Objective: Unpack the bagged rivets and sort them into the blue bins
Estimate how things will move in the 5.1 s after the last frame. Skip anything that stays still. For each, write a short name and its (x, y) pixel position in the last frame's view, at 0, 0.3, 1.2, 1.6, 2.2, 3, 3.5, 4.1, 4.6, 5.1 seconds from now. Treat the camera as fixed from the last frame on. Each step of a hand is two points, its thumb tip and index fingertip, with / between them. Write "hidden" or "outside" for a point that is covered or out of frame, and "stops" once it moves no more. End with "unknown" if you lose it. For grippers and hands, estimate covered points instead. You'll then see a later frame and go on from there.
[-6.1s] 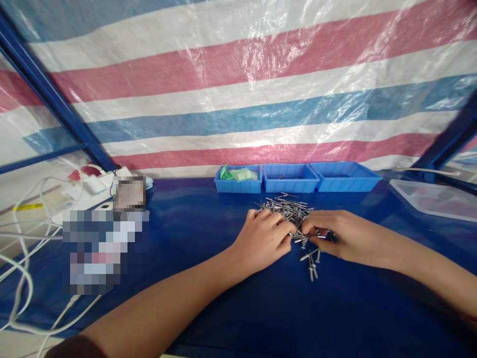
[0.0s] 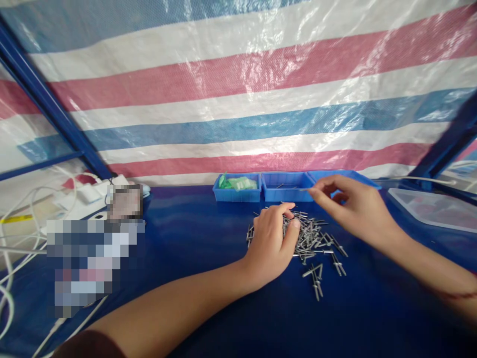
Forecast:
silver blind rivet: hidden hidden hidden (311, 251) (311, 235) (311, 236) (307, 227) (294, 175) hidden hidden
left hand: (295, 222)/(295, 208) (313, 251)/(312, 239) (314, 256)/(305, 253) (311, 247)/(300, 249) (309, 240)/(305, 241) (311, 241)/(305, 238) (307, 236)/(302, 226) (294, 239)/(303, 234) (293, 244)/(300, 235) (295, 244)/(300, 234)
right hand: (312, 192)/(315, 195) (297, 174)/(301, 177) unknown

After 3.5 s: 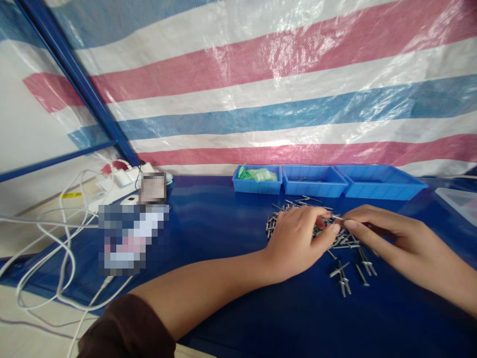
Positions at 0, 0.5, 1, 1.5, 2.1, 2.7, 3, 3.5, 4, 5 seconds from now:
silver blind rivet: (338, 220) (323, 166) hidden hidden hidden hidden hidden hidden hidden hidden
silver blind rivet: hidden hidden hidden hidden (333, 224) (336, 217) (334, 217) (341, 219) (315, 170) hidden
left hand: (337, 229)/(332, 219) (321, 232)/(331, 227) (319, 237)/(327, 228) (321, 237)/(328, 227) (330, 221)/(333, 226) (335, 221)/(336, 219) (335, 222)/(333, 220) (333, 218)/(335, 221) (325, 217)/(336, 215) (320, 214)/(329, 210)
right hand: (347, 230)/(338, 229) (329, 171)/(327, 173) (344, 232)/(344, 234) (333, 232)/(332, 235) (337, 236)/(335, 238) (336, 231)/(329, 224) (334, 229)/(329, 224) (343, 230)/(341, 227) (320, 169)/(322, 172) (353, 227)/(342, 224)

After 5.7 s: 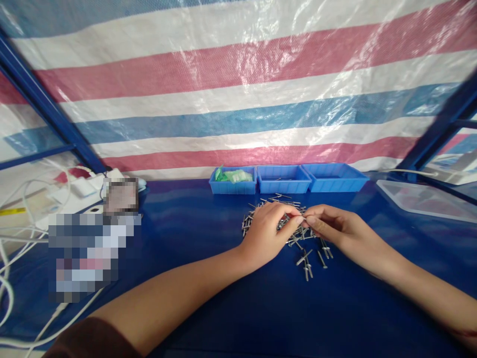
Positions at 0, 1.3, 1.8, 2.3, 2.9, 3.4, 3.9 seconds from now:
silver blind rivet: (303, 217) (292, 165) hidden hidden hidden hidden hidden
left hand: (300, 219)/(300, 219) (286, 212)/(292, 200) (280, 215)/(292, 200) (283, 217)/(297, 209) (297, 215)/(297, 213) (292, 211)/(292, 210) (293, 212)/(295, 211)
right hand: (305, 219)/(301, 221) (293, 166)/(296, 171) (322, 218)/(317, 224) (320, 225)/(324, 233) (299, 213)/(299, 222) (298, 213)/(299, 219) (303, 214)/(304, 210)

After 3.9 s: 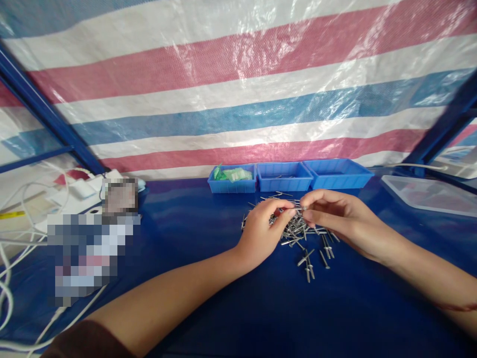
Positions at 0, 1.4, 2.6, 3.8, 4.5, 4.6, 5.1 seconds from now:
left hand: (293, 212)/(295, 211) (281, 204)/(288, 201) (295, 212)/(299, 214) (284, 210)/(294, 215) (305, 223)/(304, 220) (301, 220)/(302, 218) (297, 215)/(299, 215)
right hand: (304, 214)/(304, 210) (326, 230)/(327, 237) (308, 219)/(307, 217) (317, 229)/(306, 236) (309, 222)/(309, 217) stops

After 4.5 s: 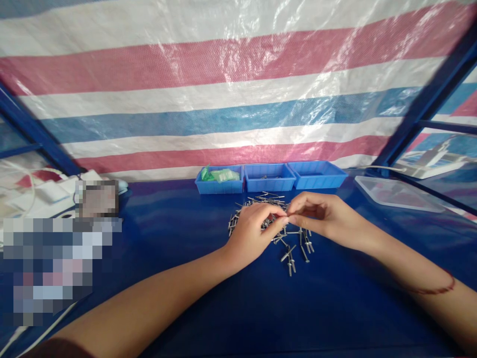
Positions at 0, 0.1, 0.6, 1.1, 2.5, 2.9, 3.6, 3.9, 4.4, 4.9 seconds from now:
silver blind rivet: (287, 216) (286, 213) (285, 211) (276, 177) hidden hidden hidden hidden hidden hidden
silver blind rivet: hidden hidden hidden hidden hidden hidden hidden (276, 224) (276, 217) (279, 215)
left hand: (286, 221)/(286, 218) (283, 218)/(283, 217) (279, 214)/(281, 213) (276, 215)/(281, 203) (266, 223)/(275, 223) (267, 224)/(275, 223) (269, 224)/(275, 222) (277, 227)/(274, 226) (276, 221)/(274, 222) (272, 217)/(272, 217)
right hand: (289, 219)/(290, 215) (287, 219)/(286, 216) (289, 219)/(287, 214) (280, 174)/(281, 178) unknown

